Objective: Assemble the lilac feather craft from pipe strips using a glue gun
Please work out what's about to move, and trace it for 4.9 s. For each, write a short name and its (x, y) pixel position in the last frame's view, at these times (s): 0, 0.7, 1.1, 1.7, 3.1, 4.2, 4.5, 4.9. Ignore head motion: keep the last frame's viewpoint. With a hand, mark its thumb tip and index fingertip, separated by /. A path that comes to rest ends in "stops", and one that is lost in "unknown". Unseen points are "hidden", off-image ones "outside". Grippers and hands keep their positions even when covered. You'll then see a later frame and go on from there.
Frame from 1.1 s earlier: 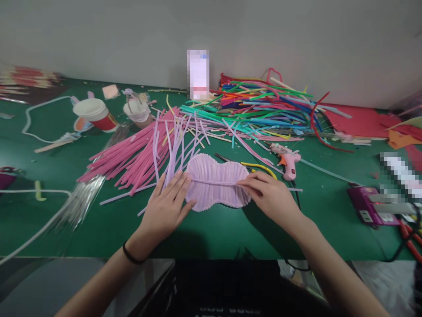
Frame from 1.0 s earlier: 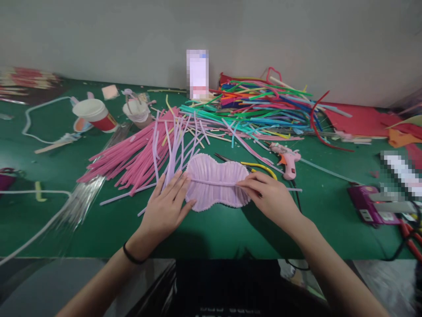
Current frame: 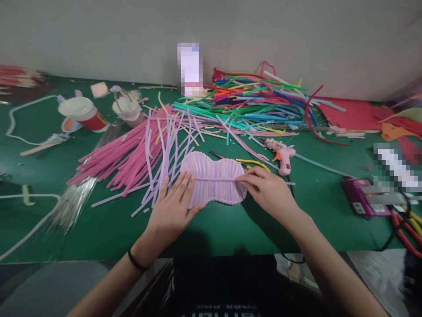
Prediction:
left hand: (203, 204)/(196, 178) (211, 203)/(204, 179) (219, 203)/(213, 180) (213, 201)/(209, 180) (232, 203)/(222, 178) (212, 176)/(210, 177) (211, 175)/(211, 176) (204, 175)/(205, 165)
right hand: (243, 181)/(235, 181) (248, 180)/(239, 180) (250, 181)/(242, 180) (251, 181)/(243, 180) (249, 181)/(242, 180) (223, 179)/(224, 181) (224, 180)/(224, 181) (225, 183)/(217, 181)

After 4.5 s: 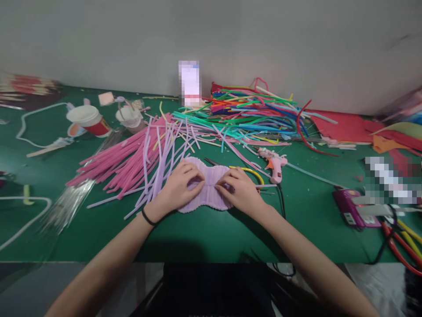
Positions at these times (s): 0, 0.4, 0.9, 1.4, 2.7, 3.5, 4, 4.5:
left hand: (204, 181)/(204, 182) (198, 181)/(200, 171) (194, 178)/(188, 158) (196, 180)/(188, 159) (200, 173)/(202, 166) (223, 187)/(225, 186) (222, 187)/(224, 183) (223, 186)/(225, 182)
right hand: (217, 186)/(216, 187) (218, 189)/(210, 187) (240, 189)/(233, 187) (240, 191)/(233, 189) (240, 177)/(241, 177) (233, 188)/(230, 185) (239, 181)/(242, 182) (239, 181)/(242, 178)

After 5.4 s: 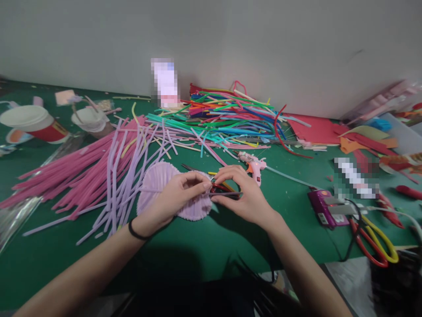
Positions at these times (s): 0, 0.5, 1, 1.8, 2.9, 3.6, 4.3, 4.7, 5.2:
left hand: (213, 185)/(211, 188) (210, 182)/(210, 182) (209, 184)/(204, 187) (195, 175)/(190, 188) (203, 181)/(201, 184) (210, 188)/(211, 192) (212, 187)/(213, 188) (211, 188)/(210, 188) (220, 252)/(214, 259)
right hand: (213, 197)/(216, 186) (215, 194)/(219, 187) (219, 190)/(213, 186) (205, 195)/(206, 196) (219, 195)/(219, 187) (217, 186)/(215, 186) (213, 195)/(208, 187) (217, 192)/(211, 186) (238, 183)/(234, 202)

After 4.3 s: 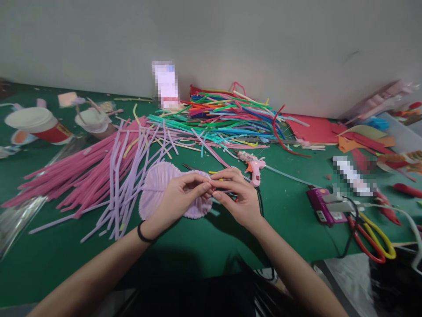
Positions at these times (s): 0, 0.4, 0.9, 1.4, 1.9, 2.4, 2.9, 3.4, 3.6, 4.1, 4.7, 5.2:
lilac pipe cleaner strip: (189, 192) (189, 192) (188, 193) (186, 195) (189, 195) (186, 198) (181, 199) (184, 196) (189, 196) (188, 194) (184, 194) (190, 194)
left hand: (213, 185)/(213, 186) (212, 186)/(211, 186) (221, 248)/(215, 256) (157, 232)/(166, 225) (154, 223)/(153, 208) (156, 223)/(154, 207) (155, 223)/(154, 207) (157, 222)/(154, 197) (163, 217)/(159, 191) (163, 212)/(160, 192) (139, 198)/(140, 179) (179, 215)/(178, 193)
right hand: (213, 193)/(209, 185) (217, 190)/(211, 184) (237, 181)/(234, 200) (205, 196)/(202, 192) (147, 193)/(152, 192) (149, 193)/(150, 195) (149, 185)/(151, 186) (212, 188)/(212, 185) (215, 195)/(210, 193) (189, 212)/(189, 195) (193, 209)/(188, 192) (192, 209)/(191, 196)

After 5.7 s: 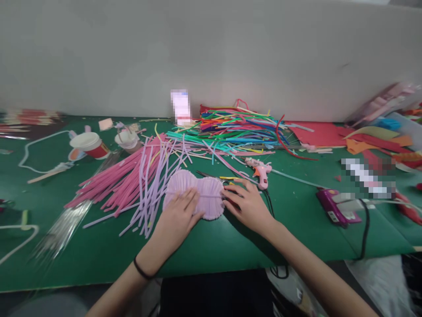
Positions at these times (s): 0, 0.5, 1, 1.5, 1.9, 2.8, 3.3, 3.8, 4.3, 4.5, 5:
lilac feather craft: (194, 195) (194, 195) (194, 195) (193, 197) (182, 215) (169, 202) (171, 209) (172, 221) (172, 219) (171, 218) (174, 224)
lilac pipe cleaner strip: (206, 196) (207, 197) (207, 196) (207, 197) (196, 208) (173, 191) (178, 196) (178, 211) (174, 209) (173, 209) (178, 214)
red and yellow scissors: (227, 181) (227, 181) (227, 181) (227, 181) (227, 181) (228, 194) (284, 184) (262, 189) (230, 199) (222, 199) (217, 195)
left hand: (203, 212)/(201, 195) (210, 217)/(207, 197) (208, 214)/(208, 195) (215, 199)/(216, 171) (209, 200)/(199, 189) (170, 171)/(170, 169) (172, 173)/(166, 177) (185, 197)/(189, 180) (185, 187)/(184, 184) (187, 187)/(186, 184) (189, 193)/(192, 186)
right hand: (225, 202)/(221, 193) (223, 199)/(220, 196) (232, 191)/(232, 196) (249, 189)/(251, 192) (273, 181)/(272, 186) (241, 199)/(240, 202) (253, 194)/(266, 200) (251, 218)/(251, 203) (226, 204)/(231, 197) (221, 209)/(230, 200) (217, 205)/(225, 194)

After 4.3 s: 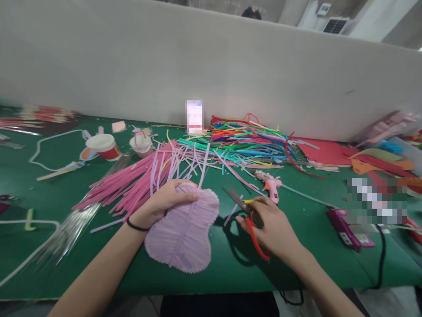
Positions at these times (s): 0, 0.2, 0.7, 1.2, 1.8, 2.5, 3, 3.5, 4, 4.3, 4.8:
lilac feather craft: (184, 229) (183, 228) (185, 235) (186, 235) (187, 232) (187, 230) (186, 231) (185, 233) (187, 231) (197, 222) (205, 225)
lilac pipe cleaner strip: (189, 218) (188, 218) (192, 225) (193, 224) (193, 222) (188, 231) (187, 233) (185, 235) (187, 233) (197, 225) (205, 228)
red and yellow scissors: (247, 212) (238, 212) (231, 207) (229, 207) (231, 207) (236, 199) (236, 198) (238, 204) stops
left hand: (201, 196)/(198, 193) (203, 196)/(200, 193) (205, 203)/(206, 196) (203, 204)/(205, 194) (206, 200)/(203, 193) (206, 198)/(203, 193) (202, 196)/(200, 195) (203, 196)/(200, 194) (204, 194)/(201, 193) (200, 187)/(198, 185) (203, 190)/(199, 192)
right hand: (239, 217)/(243, 210) (234, 222)/(242, 213) (230, 217)/(238, 206) (230, 218)/(237, 207) (231, 214)/(242, 210) (234, 201)/(249, 200) (236, 201)/(249, 201) (218, 192)/(214, 197) (213, 190)/(212, 198) (215, 197)/(214, 198) (216, 195)/(215, 197)

